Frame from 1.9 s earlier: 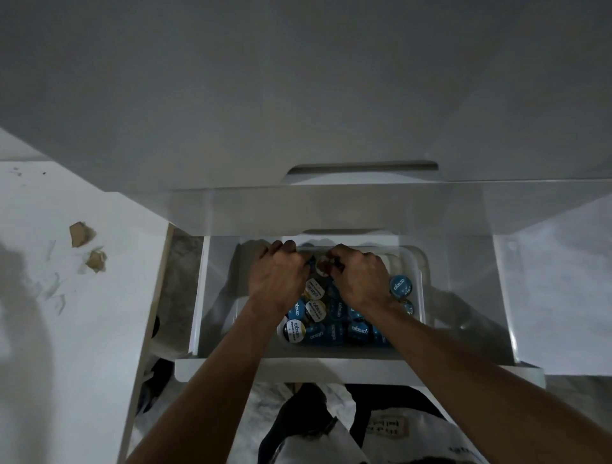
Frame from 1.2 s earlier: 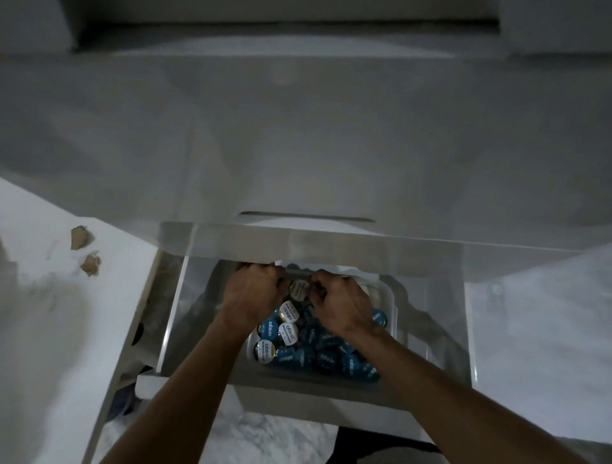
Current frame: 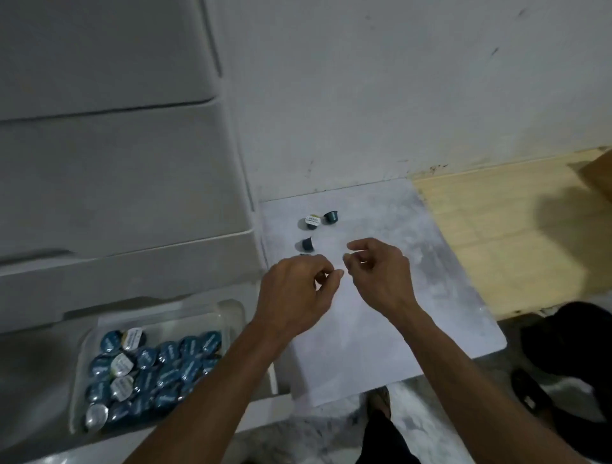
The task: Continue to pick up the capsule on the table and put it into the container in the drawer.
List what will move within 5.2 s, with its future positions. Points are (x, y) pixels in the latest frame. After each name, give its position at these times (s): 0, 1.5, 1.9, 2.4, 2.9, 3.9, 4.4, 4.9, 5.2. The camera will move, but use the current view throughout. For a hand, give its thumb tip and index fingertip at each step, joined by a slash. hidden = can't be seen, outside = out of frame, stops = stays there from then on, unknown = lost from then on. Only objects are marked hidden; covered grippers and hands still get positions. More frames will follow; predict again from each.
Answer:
teal capsule with white lid: (306, 245) (314, 256) (314, 256) (325, 261) (250, 327) (138, 337) (150, 331) stops
teal capsule with white lid: hidden (333, 252) (331, 253) (342, 251) (302, 293) (175, 330) stops
left hand: (339, 269)/(330, 278) (323, 260)/(314, 254) (322, 257)/(315, 251) (331, 266)/(325, 256) (256, 344)/(244, 328) (138, 344)/(136, 333) (149, 337)/(147, 325) (147, 343)/(150, 329) (148, 340)/(151, 329)
right hand: (346, 254)/(347, 248) (330, 255)/(325, 237) (336, 258)/(335, 248) (345, 256)/(346, 247) (300, 306)/(303, 292) (168, 336)/(171, 329) (171, 332)/(172, 322) stops

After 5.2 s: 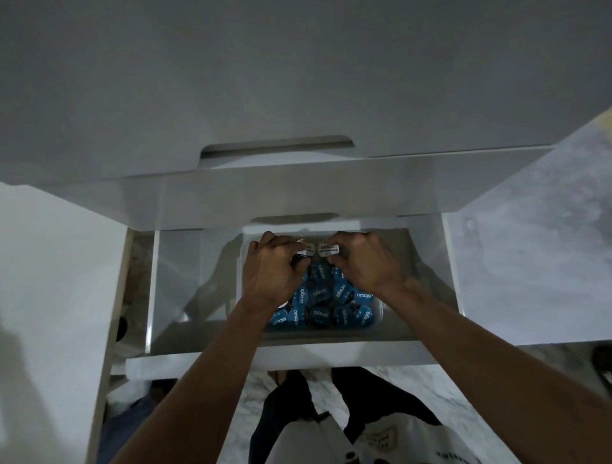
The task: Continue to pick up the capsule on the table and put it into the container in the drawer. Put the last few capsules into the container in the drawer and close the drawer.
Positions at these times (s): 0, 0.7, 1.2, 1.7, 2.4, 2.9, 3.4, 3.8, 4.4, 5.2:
teal capsule with white lid: (467, 153) (467, 153) (467, 153) (467, 153) (470, 152) (471, 156) (475, 157) (501, 165) (589, 287) (336, 262)
teal capsule with white lid: (490, 150) (490, 150) (490, 150) (490, 150) (490, 150) (495, 156) (501, 158) (536, 158) (595, 249) (377, 262)
left hand: (306, 259)/(307, 248) (313, 259)/(300, 246) (449, 284)/(439, 263) outside/(600, 180) (482, 167)/(469, 146) (484, 158)/(472, 148) (487, 160)/(472, 153) (510, 170)/(502, 161) (604, 305)/(589, 280) (343, 270)/(338, 259)
right hand: (330, 255)/(326, 242) (333, 255)/(341, 227) (466, 290)/(475, 260) outside (499, 151)/(505, 133) (500, 157)/(499, 152) (506, 166)/(509, 155) (541, 166)/(546, 155) (597, 267)/(608, 252) (377, 272)/(378, 260)

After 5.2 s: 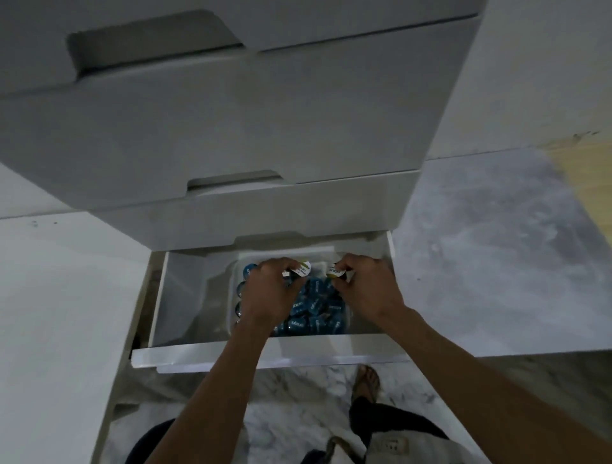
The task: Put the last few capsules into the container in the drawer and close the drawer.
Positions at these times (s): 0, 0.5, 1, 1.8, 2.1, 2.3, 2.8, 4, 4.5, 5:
teal capsule with white lid: (300, 270) (319, 266) (317, 263) (314, 266) (315, 266) (313, 266) (309, 268) (309, 268) (309, 268) hidden
white plastic drawer: (279, 349) (279, 349) (279, 349) (279, 349) (279, 349) (279, 349) (279, 349) (279, 347) (278, 322) (274, 277)
left hand: (305, 276)/(302, 268) (320, 271)/(321, 260) (311, 272)/(320, 266) (308, 273)/(311, 274) (308, 268)/(311, 267) (308, 269)/(308, 261) (298, 278)/(296, 265) (243, 356)/(202, 330) (244, 328)/(205, 304) (241, 277)/(206, 250)
right hand: (334, 278)/(336, 269) (339, 272)/(338, 264) (334, 267)/(329, 259) (343, 277)/(335, 275) (337, 272)/(328, 265) (333, 269)/(327, 259) (320, 276)/(320, 260) (305, 357)/(328, 323) (301, 322)/(322, 290) (297, 267)/(315, 236)

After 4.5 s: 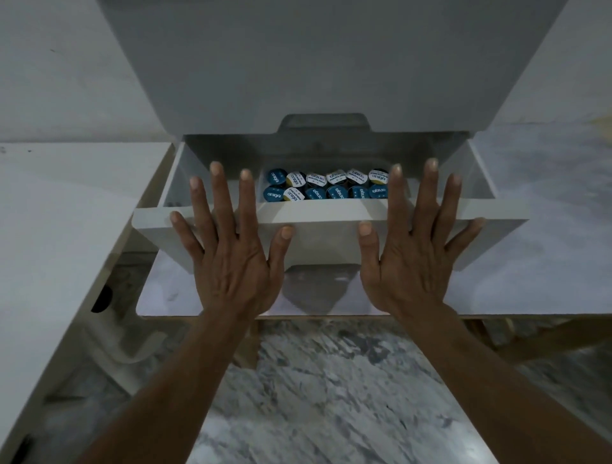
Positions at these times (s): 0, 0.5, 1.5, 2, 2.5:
white plastic drawer: (327, 230) (324, 177) (323, 165) stops
left hand: (285, 224)/(240, 172) (285, 164)/(247, 114) (286, 151)/(249, 104) (284, 149)/(253, 101) (289, 135)/(250, 87)
right hand: (368, 218)/(405, 169) (361, 157)/(393, 112) (355, 144)/(392, 99) (359, 142)/(395, 95) (365, 133)/(408, 95)

